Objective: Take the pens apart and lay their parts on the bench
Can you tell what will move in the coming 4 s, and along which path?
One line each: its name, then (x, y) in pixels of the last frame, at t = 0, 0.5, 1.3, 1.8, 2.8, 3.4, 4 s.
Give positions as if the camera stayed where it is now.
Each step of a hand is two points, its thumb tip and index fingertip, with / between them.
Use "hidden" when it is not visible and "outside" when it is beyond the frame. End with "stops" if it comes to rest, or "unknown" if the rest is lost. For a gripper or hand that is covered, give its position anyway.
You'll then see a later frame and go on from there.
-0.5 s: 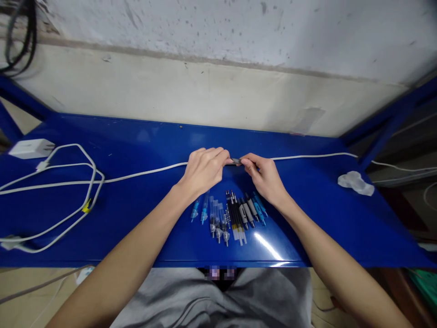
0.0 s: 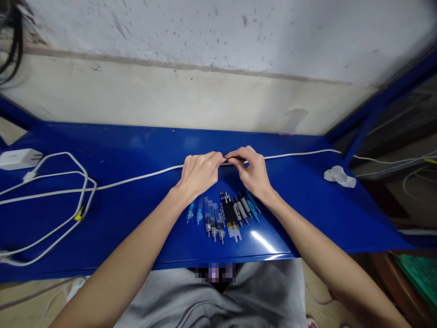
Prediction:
black pen grip section: (236, 160) (233, 160) (234, 161) (233, 160) (230, 161) (264, 147) hidden
black ink refill: hidden hidden hidden hidden hidden (223, 151) (214, 146)
left hand: (218, 159)/(218, 166) (224, 163)/(223, 163) (222, 162)/(224, 161) (218, 161)/(220, 162) (221, 160)/(220, 162) (200, 151)/(206, 155) (195, 148)/(201, 153)
right hand: (229, 157)/(227, 162) (228, 157)/(221, 156) (226, 161)/(226, 163) (230, 159)/(229, 162) (231, 159)/(227, 162) (253, 144)/(251, 149) (227, 179)/(221, 186)

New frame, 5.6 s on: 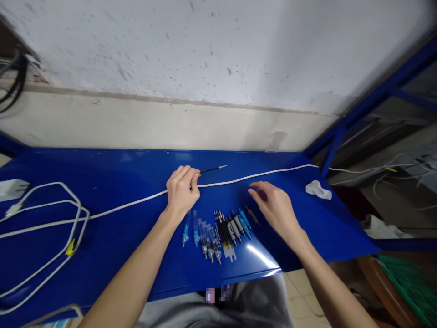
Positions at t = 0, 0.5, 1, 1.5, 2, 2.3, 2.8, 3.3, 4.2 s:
black ink refill: (211, 169) (224, 171) (225, 204) (225, 208) (225, 215) (225, 218) (225, 224) (226, 230) (227, 234)
left hand: (197, 173)/(201, 178) (205, 177)/(211, 174) (201, 172)/(204, 169) (202, 172)/(205, 171) (199, 172)/(204, 171) (198, 172)/(204, 171) (201, 173)/(205, 172) (202, 172)/(205, 170) (188, 202)/(183, 208)
right hand: (248, 191)/(247, 187) (236, 167)/(234, 166) (221, 186)/(223, 196) (220, 191)/(221, 200) (218, 197)/(218, 203) (215, 207)/(213, 202) (214, 204)/(213, 201) (214, 219)/(222, 215) (232, 178)/(239, 191)

